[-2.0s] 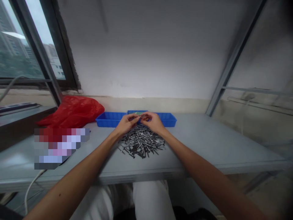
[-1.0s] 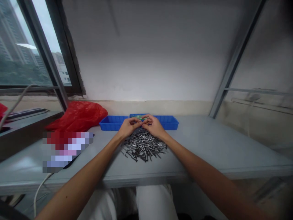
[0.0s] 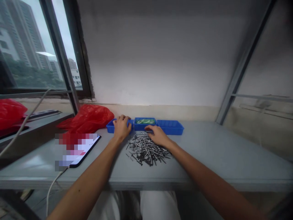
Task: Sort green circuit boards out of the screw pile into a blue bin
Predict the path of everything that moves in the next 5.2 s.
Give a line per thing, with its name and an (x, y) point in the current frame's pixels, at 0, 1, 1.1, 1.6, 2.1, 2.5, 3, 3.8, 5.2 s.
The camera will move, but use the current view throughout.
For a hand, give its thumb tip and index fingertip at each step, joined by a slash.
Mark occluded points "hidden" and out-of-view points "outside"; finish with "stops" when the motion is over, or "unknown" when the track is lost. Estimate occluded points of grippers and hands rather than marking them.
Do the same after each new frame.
metal screw: hidden (150, 125) (150, 125) (149, 127) (150, 125) (149, 123) (146, 122) (149, 123) (143, 126)
left hand: (129, 123)/(130, 119) (134, 126)/(134, 121) (133, 127)/(134, 122) (134, 127)/(134, 122) (148, 131)/(147, 130) (146, 126)/(146, 128) (142, 121)/(142, 125) (149, 128)/(147, 128) (141, 122)/(141, 125)
right hand: (148, 133)/(143, 130) (149, 125)/(148, 122) (149, 124)/(149, 120) (149, 124)/(150, 120) (151, 123)/(151, 120) (151, 121)/(151, 119) (150, 121)/(149, 123) (151, 121)/(148, 119) (144, 129)/(144, 131)

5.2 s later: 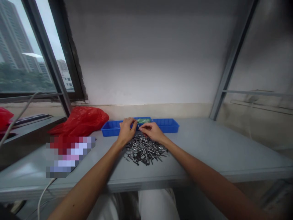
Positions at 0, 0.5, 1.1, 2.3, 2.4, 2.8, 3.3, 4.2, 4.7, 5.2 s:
left hand: (137, 122)/(137, 125) (137, 121)/(137, 127) (119, 119)/(118, 117) (136, 127)/(139, 125) (138, 128)/(140, 126) (140, 127)/(140, 127) (139, 124)/(140, 123) (144, 130)/(143, 121) stops
right hand: (139, 129)/(139, 131) (144, 122)/(142, 125) (145, 130)/(140, 129) (146, 129)/(140, 125) (145, 128)/(141, 123) (145, 127)/(141, 123) (144, 129)/(141, 124) (143, 127)/(141, 123) (141, 128)/(142, 129) (142, 127)/(141, 129)

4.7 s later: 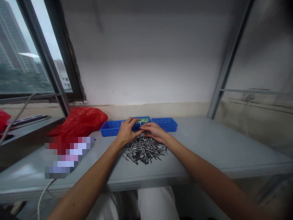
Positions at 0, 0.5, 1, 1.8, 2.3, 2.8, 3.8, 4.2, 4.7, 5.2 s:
metal screw: hidden hidden hidden hidden (145, 132) (142, 127) (141, 125) stops
left hand: (143, 130)/(141, 121) (143, 130)/(141, 121) (130, 123)/(127, 117) (139, 135)/(142, 133) (139, 135)/(141, 133) (142, 130)/(141, 133) (142, 130)/(143, 119) stops
right hand: (140, 128)/(140, 129) (140, 127)/(140, 128) (142, 123)/(143, 124) (150, 134)/(142, 133) (147, 131)/(143, 133) (144, 125)/(142, 124) (141, 127)/(141, 127) stops

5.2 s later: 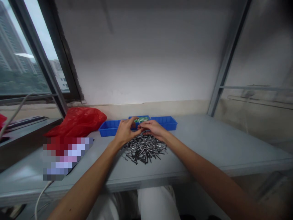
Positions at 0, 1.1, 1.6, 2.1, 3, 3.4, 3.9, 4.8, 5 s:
metal screw: hidden hidden hidden hidden hidden hidden (139, 131) (139, 123) (137, 123)
left hand: (142, 129)/(140, 120) (142, 129)/(141, 120) (135, 122)/(135, 124) (125, 122)/(125, 122) (132, 127)/(136, 127) (132, 127)/(136, 127) (132, 127)/(136, 127) (135, 125)/(135, 126) (133, 122)/(135, 123)
right hand: (139, 125)/(139, 127) (139, 126)/(142, 127) (140, 124)/(141, 121) (143, 131)/(137, 128) (137, 139)/(135, 135) (139, 137)/(137, 137) (139, 131)/(137, 132) (143, 122)/(143, 124) (140, 125)/(141, 128)

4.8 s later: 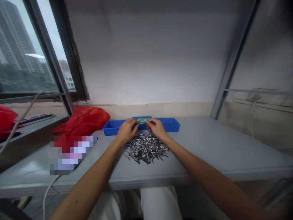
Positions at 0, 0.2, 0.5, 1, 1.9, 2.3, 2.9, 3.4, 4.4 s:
left hand: (138, 125)/(139, 126) (137, 122)/(138, 123) (138, 128)/(142, 120) (143, 130)/(142, 121) (143, 130)/(143, 121) (143, 131)/(144, 121) (143, 132)/(144, 120) (142, 129)/(144, 121) (140, 125)/(141, 126)
right hand: (146, 122)/(146, 124) (143, 125)/(144, 128) (143, 127)/(143, 130) (142, 128)/(143, 130) (142, 128)/(140, 129) (142, 129)/(143, 130) (141, 129)/(142, 131) (142, 128)/(143, 130) (145, 121)/(147, 125)

